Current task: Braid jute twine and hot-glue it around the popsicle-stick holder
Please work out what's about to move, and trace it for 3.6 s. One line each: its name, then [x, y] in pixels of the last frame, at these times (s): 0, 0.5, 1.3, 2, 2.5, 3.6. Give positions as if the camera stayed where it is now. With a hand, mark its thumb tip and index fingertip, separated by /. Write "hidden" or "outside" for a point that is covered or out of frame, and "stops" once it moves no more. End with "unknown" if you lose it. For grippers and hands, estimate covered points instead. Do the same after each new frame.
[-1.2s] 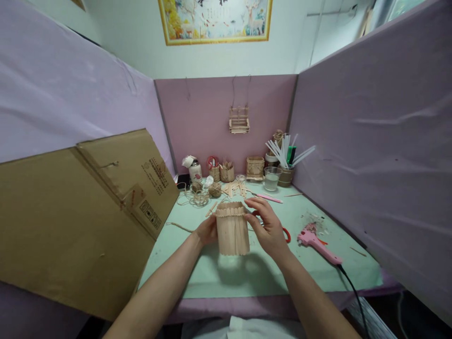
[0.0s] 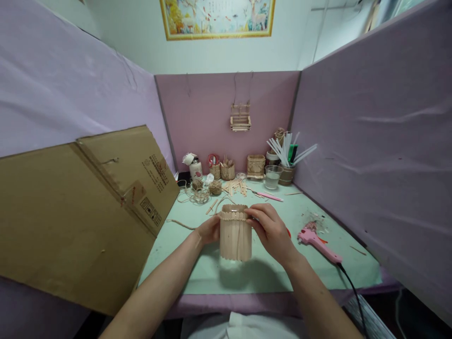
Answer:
popsicle-stick holder: [235, 234] [235, 235] [234, 215] [233, 223] [233, 221] [236, 219]
braided jute twine: [234, 218] [234, 218] [233, 208] [233, 211] [234, 208] [262, 203]
left hand: [226, 215]/[238, 214] [226, 214]/[239, 215] [228, 208]/[224, 199] stops
right hand: [250, 219]/[242, 211] [249, 221]/[243, 212] [230, 216]/[249, 195] [238, 215]/[250, 198] [243, 216]/[243, 201] [272, 201]/[266, 202]

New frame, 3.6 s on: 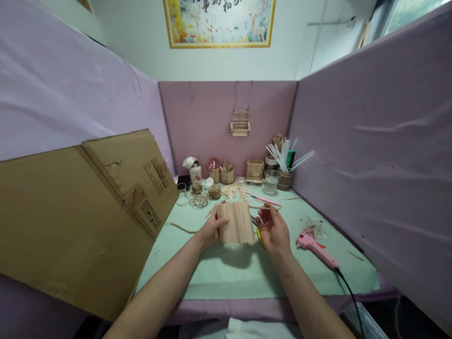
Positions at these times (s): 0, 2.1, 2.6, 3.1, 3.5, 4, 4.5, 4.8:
popsicle-stick holder: [235, 223] [225, 219] [226, 221] stops
pink hot glue gun: [314, 248] hidden [267, 241] [269, 236] stops
braided jute twine: [261, 208] [236, 202] [240, 203] stops
left hand: [228, 218]/[225, 203] [214, 217]/[222, 206] [218, 222]/[225, 211] [217, 224]/[226, 210] stops

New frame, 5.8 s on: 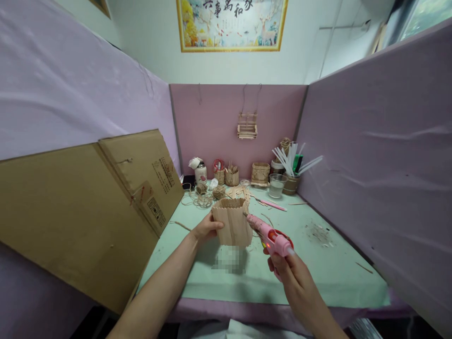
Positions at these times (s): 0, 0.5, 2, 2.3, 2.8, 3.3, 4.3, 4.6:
pink hot glue gun: [272, 237] [270, 238] [260, 240] [275, 239] [309, 240] [311, 245] stops
braided jute twine: [246, 203] [246, 205] [248, 204] [243, 199] [239, 200] [249, 217] [272, 221] [269, 220]
left hand: [224, 226]/[231, 209] [223, 226]/[230, 205] [226, 227]/[227, 200] [225, 220]/[225, 200] [216, 219]/[224, 209] [222, 227]/[232, 207] [230, 228]/[226, 199] [233, 226]/[222, 197]
right hand: [273, 251]/[267, 259] [273, 252]/[263, 252] [265, 254]/[256, 254] [279, 252]/[269, 246] [307, 240]/[317, 243] [255, 230]/[246, 219] [259, 214]/[257, 214] [258, 213]/[253, 212]

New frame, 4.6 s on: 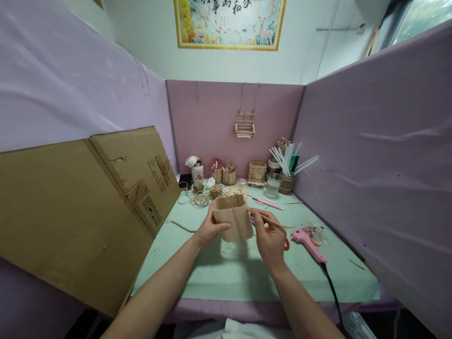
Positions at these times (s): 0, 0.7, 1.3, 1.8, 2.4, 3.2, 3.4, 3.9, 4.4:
popsicle-stick holder: [232, 218] [229, 214] [226, 212] [224, 212] [231, 214] stops
braided jute twine: [266, 219] [261, 218] [250, 216] [237, 220] [224, 205] [226, 209] stops
left hand: [230, 225]/[220, 196] [232, 221]/[215, 195] [231, 217]/[212, 196] [231, 216]/[212, 197] [222, 214]/[224, 204] stops
right hand: [256, 212]/[251, 211] [250, 211]/[245, 206] [243, 210]/[239, 202] [235, 216]/[236, 201] [251, 214]/[256, 200] [226, 224]/[248, 203] [225, 226]/[247, 205] stops

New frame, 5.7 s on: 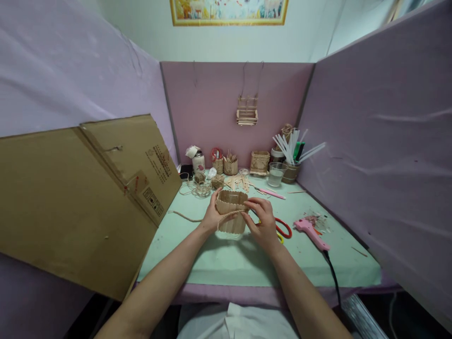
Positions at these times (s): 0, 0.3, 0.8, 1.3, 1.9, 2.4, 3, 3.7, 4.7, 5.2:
popsicle-stick holder: [232, 212] [236, 217] [238, 211] [237, 209] [238, 210] [238, 210] [239, 213] [238, 211] [238, 205] [246, 228]
braided jute twine: [230, 214] [234, 210] [238, 214] [237, 215] [236, 212] [236, 211] [239, 212] [236, 201] [233, 196] [237, 222]
left hand: [237, 215]/[222, 187] [237, 219]/[224, 188] [243, 219]/[225, 189] [244, 219]/[225, 190] [244, 221]/[226, 191] [242, 217]/[226, 191] [244, 220]/[228, 192] [235, 205]/[223, 193] [233, 205]/[224, 194] [229, 203]/[231, 198]
right hand: [245, 212]/[244, 203] [249, 209]/[248, 202] [246, 211]/[251, 196] [241, 214]/[241, 205] [241, 215]/[237, 215] [240, 214]/[239, 209] [238, 212]/[250, 197] [245, 210]/[256, 195] [239, 224]/[255, 194] [261, 243]/[253, 207]

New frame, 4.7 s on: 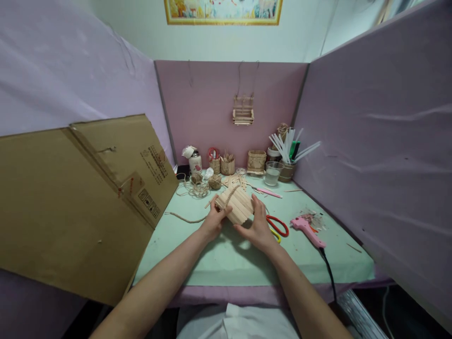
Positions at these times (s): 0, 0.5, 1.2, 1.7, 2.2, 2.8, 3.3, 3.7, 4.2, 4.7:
popsicle-stick holder: [235, 205] [244, 228] [243, 230] [244, 231] [244, 230] [245, 231] [246, 234] stops
pink hot glue gun: [307, 230] [307, 230] [307, 230] [307, 230] [307, 230] [299, 225] [255, 228] [238, 227] [236, 228] [233, 227]
braided jute twine: [230, 196] [234, 222] [233, 222] [238, 203] hidden hidden hidden hidden hidden hidden
left hand: [231, 205]/[221, 194] [226, 203]/[228, 198] [230, 204]/[237, 203] [237, 213]/[240, 207] [237, 203]/[238, 205] [236, 204]/[239, 205] [238, 207]/[240, 211] stops
right hand: [237, 224]/[253, 194] [259, 242]/[250, 207] [240, 234]/[236, 227] [240, 195]/[241, 201] [284, 210]/[287, 209] [301, 223]/[308, 227] [279, 237]/[278, 251] [263, 238]/[256, 243] [262, 237]/[260, 251] [260, 236]/[253, 235]

